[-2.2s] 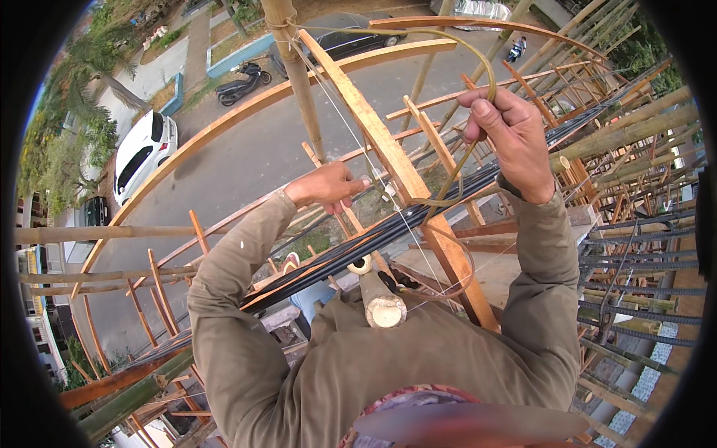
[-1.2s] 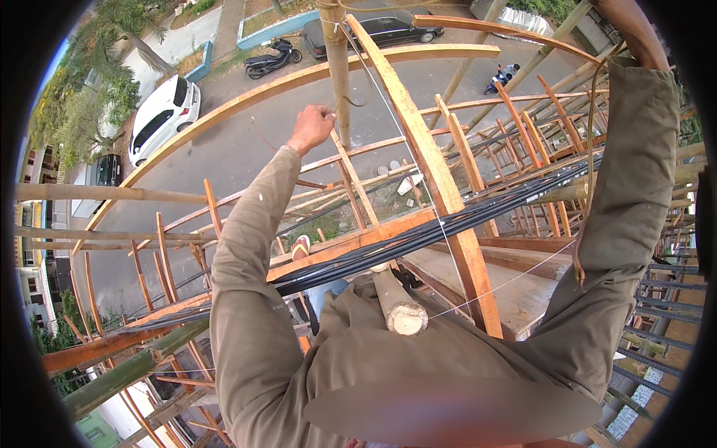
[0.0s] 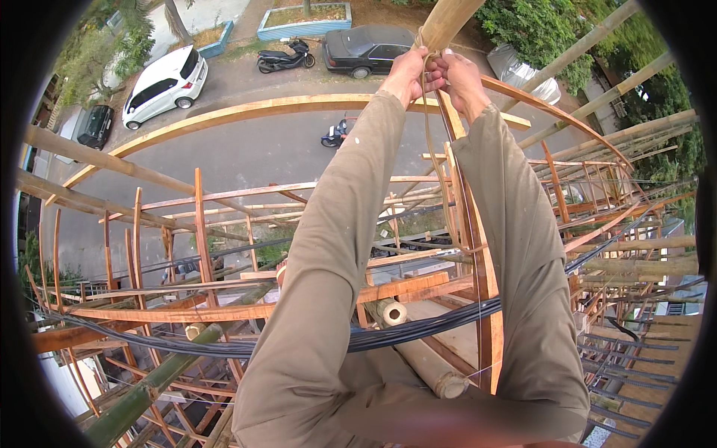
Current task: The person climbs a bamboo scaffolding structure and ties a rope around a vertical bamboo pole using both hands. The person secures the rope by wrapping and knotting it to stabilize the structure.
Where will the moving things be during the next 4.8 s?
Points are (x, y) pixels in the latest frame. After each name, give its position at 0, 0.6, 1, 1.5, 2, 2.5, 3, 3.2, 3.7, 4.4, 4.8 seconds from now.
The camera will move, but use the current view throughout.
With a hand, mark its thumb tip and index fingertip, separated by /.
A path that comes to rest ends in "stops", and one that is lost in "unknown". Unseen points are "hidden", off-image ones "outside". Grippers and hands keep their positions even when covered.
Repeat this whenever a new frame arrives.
yellowish-brown rope: (427, 101) (433, 88) (445, 50) (501, 50) (594, 86) (399, 131) (396, 117) (403, 42) (411, 32) (478, 41) (508, 27)
left hand: (423, 49)/(434, 57) (434, 55)/(441, 57) (432, 39)/(447, 48) (443, 49)/(449, 51) (430, 60)/(434, 62) (407, 67)/(417, 71) (352, 70)/(359, 83) (305, 58)/(319, 66) (285, 28)/(268, 34) (174, 41)/(168, 52) (347, 94)/(341, 97)
right hand: (444, 52)/(437, 58) (436, 59)/(434, 60) (476, 55)/(471, 60) (577, 100)/(565, 83) (700, 219)/(696, 186) (493, 194)/(480, 170) (478, 68)/(471, 64) (513, 64)/(504, 64) (544, 73)/(536, 82) (623, 98)/(613, 102) (656, 78)/(638, 69)

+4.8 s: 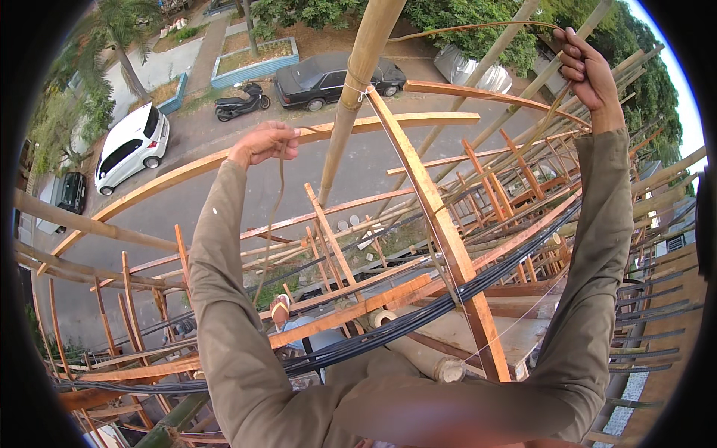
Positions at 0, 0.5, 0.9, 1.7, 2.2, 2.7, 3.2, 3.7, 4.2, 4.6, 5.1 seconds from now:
yellowish-brown rope: (420, 34) (438, 40) (431, 31) outside outside outside outside outside outside stops
left hand: (297, 129)/(292, 133) (348, 61)/(346, 73) (356, 0)/(358, 9) unknown
right hand: (572, 30)/(553, 29) (541, 30)/(521, 27) (534, 33)/(518, 27) unknown

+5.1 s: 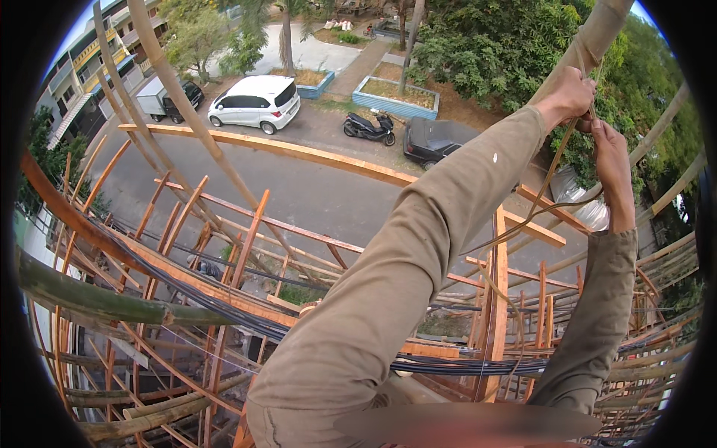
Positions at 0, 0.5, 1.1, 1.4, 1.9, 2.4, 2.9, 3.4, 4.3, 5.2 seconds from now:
yellowish-brown rope: (583, 115) (597, 89) (595, 69) (595, 72) (597, 68) (634, 91) (593, 92) (633, 87) (611, 209) (633, 239)
left hand: (592, 81)/(590, 95) (596, 82)/(591, 90) (597, 90)/(592, 96) (597, 95)/(590, 102) (594, 94)/(588, 96) (595, 93)/(585, 96) (590, 93)/(581, 91) (624, 87)/(608, 79) (563, 27)/(550, 29) (577, 28)/(562, 27)
right hand: (594, 118)/(584, 125) (596, 98)/(600, 113) (604, 65)/(596, 66) (607, 75)/(604, 71) (620, 69)/(623, 65) unknown

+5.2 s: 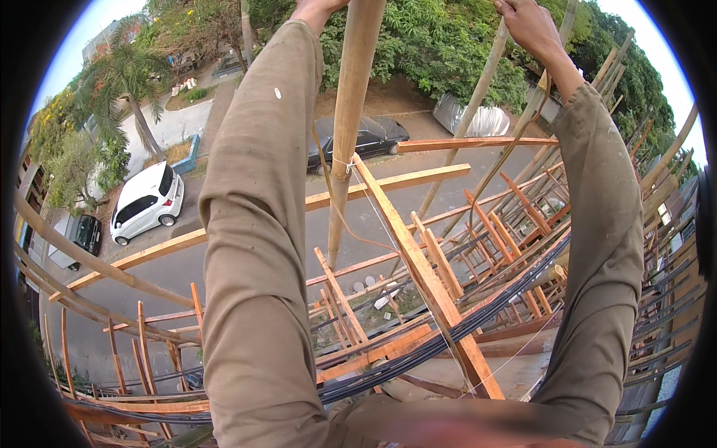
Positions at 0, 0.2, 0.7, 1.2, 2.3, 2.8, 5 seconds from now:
yellowish-brown rope: (521, 132) (504, 127) (518, 126) (473, 112) (473, 99) (468, 91) (563, 227)
left hand: outside outside outside outside outside outside (594, 72)/(596, 93)
right hand: (502, 1)/(508, 12) outside/(502, 11) (494, 8)/(498, 20) (453, 21)/(457, 39) (466, 16)/(463, 29) (468, 17)/(464, 24) (573, 120)/(553, 124)

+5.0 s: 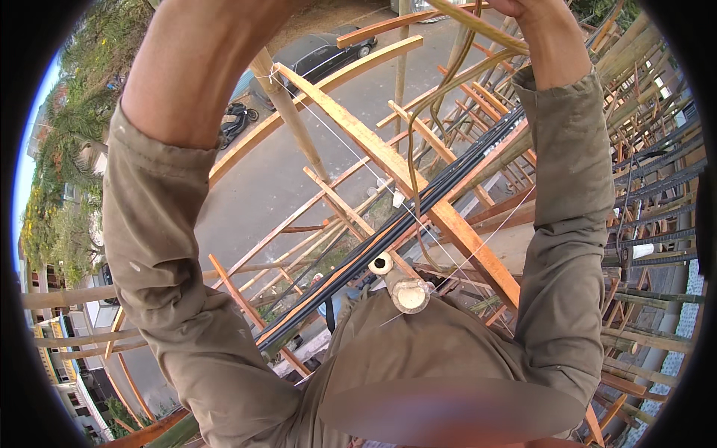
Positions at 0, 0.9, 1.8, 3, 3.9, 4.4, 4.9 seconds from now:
yellowish-brown rope: (470, 22) (403, 79) outside outside (375, 63) (357, 21) outside
right hand: outside (480, 81)/(473, 82) (446, 138)/(434, 118) (459, 43)/(447, 26) (464, 73)/(448, 83) (483, 92)/(477, 104) (489, 122)/(487, 141)

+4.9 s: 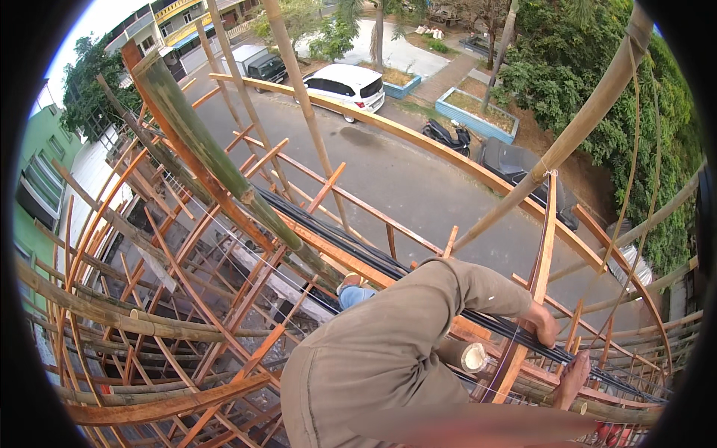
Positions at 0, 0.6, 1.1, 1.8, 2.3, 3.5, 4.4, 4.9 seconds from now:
yellowish-brown rope: (634, 168) (634, 173) (628, 183) (627, 183) (624, 186) (616, 283) (615, 291) (603, 298)
bundle of black cables: (493, 325) (493, 325) (493, 325) (493, 325) (493, 325) (535, 283) (538, 293) (529, 300)
left hand: (545, 347)/(538, 341) (544, 353)/(538, 353) (542, 340)/(544, 328) (569, 365)/(555, 365) (616, 323)/(597, 333) (681, 186)/(668, 207) (681, 193)/(670, 206) (673, 220)/(657, 233)
right hand: (587, 351)/(573, 359) (528, 359)/(529, 361) (547, 365)/(546, 372) (580, 370)/(574, 372) (610, 386)/(599, 386) (595, 386)/(595, 375) (609, 407)/(613, 392) (614, 382)/(618, 364)

